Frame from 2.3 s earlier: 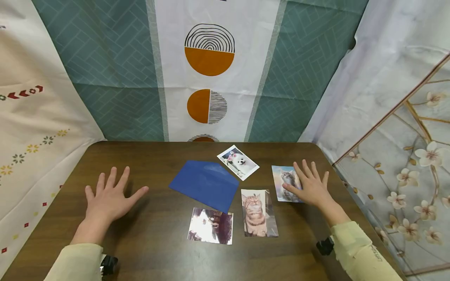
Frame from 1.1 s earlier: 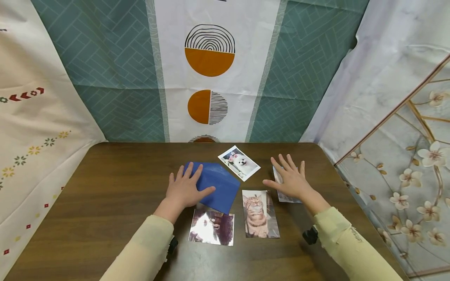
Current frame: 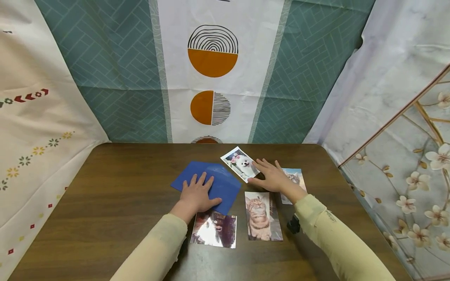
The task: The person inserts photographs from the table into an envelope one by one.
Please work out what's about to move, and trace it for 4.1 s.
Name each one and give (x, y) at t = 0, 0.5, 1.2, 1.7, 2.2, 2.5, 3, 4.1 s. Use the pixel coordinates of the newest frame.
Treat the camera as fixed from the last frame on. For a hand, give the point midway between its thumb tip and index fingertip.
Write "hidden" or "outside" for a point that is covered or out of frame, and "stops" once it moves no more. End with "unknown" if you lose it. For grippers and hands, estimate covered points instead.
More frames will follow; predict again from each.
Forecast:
blue envelope: (208, 186) (198, 182) (189, 179) (178, 180) (176, 180) (175, 181) (174, 179) (174, 177)
purple photo of a robed figure: (214, 230) (211, 229) (200, 228) stops
left hand: (215, 189) (203, 186) (191, 185) (177, 187) (175, 187) (179, 183) (179, 174) (180, 180)
right hand: (249, 171) (246, 173) (248, 176) (246, 180) (246, 180) (245, 178) (242, 156) (236, 157)

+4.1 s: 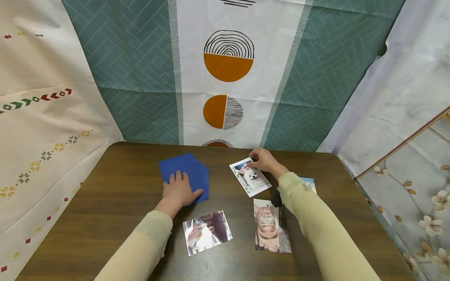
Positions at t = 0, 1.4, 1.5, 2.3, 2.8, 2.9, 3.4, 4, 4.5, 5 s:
white dog photo: (250, 176) (255, 171) (255, 171) (257, 172) stops
left hand: (190, 182) (184, 179) (183, 179) (183, 181) (182, 181) (181, 180) (183, 181) (181, 181) stops
right hand: (247, 162) (260, 156) (260, 156) (263, 158) stops

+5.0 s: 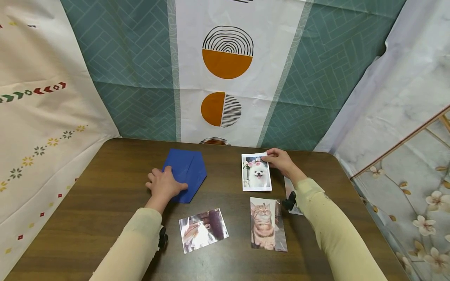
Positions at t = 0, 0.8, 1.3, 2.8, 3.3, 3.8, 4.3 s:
blue envelope: (184, 174) (182, 174) (183, 173) (188, 166) (189, 166) (192, 165) (194, 164)
white dog photo: (257, 172) (256, 172) (256, 172) (248, 165) (231, 168) (223, 171) (223, 172)
left hand: (175, 176) (175, 174) (174, 174) (182, 167) (185, 166) (190, 166) (194, 164)
right hand: (262, 157) (262, 158) (261, 158) (255, 151) (238, 152) (229, 155) (229, 157)

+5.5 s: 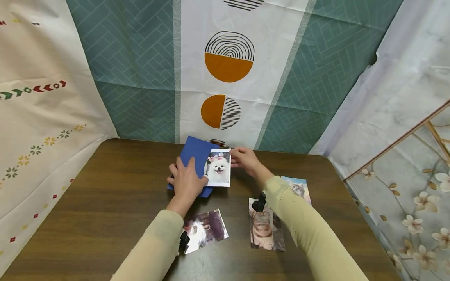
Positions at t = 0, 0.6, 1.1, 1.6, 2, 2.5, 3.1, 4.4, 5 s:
right hand: (227, 153) (227, 152) (224, 155) (223, 153) (223, 153) (221, 152) (221, 153) (216, 154) (214, 153)

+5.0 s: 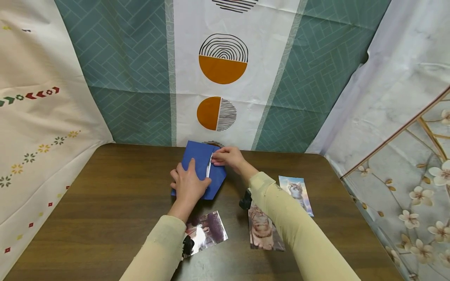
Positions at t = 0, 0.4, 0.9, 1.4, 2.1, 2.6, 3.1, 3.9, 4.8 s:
blue envelope: (198, 169) (198, 169) (196, 167) (191, 165) (190, 166) (189, 165) (187, 167) (185, 171) (184, 172)
white dog photo: (209, 167) (208, 168) (206, 166) (201, 164) (200, 164) (199, 165) (197, 166) (195, 169) (194, 170)
purple photo of a robed figure: (203, 233) (203, 233) (203, 233) (203, 233) (203, 233) (203, 233) (206, 231) (219, 217) (220, 218)
left hand: (198, 168) (198, 167) (197, 166) (191, 165) (191, 165) (189, 165) (187, 167) (186, 170) (185, 171)
right hand: (211, 155) (210, 155) (218, 155) (229, 166) (220, 205) (215, 226) (218, 223) (230, 210) (230, 209)

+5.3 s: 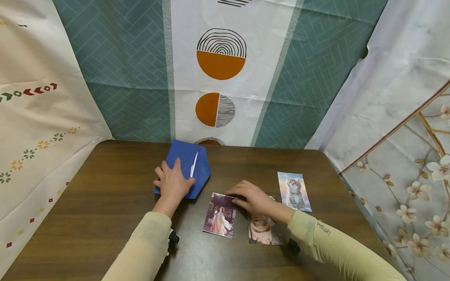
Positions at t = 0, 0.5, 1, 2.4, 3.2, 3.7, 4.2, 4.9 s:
blue envelope: (182, 169) (182, 167) (182, 168) (185, 169) (187, 169) (190, 168) stops
purple photo of a robed figure: (220, 215) (221, 215) (221, 214) (223, 187) (219, 175) (218, 177) (214, 175) (213, 172)
left hand: (183, 168) (183, 167) (183, 167) (186, 168) (188, 168) (191, 168) stops
right hand: (227, 199) (232, 199) (230, 201) (233, 170) (228, 160) (225, 161) (221, 160) (218, 156)

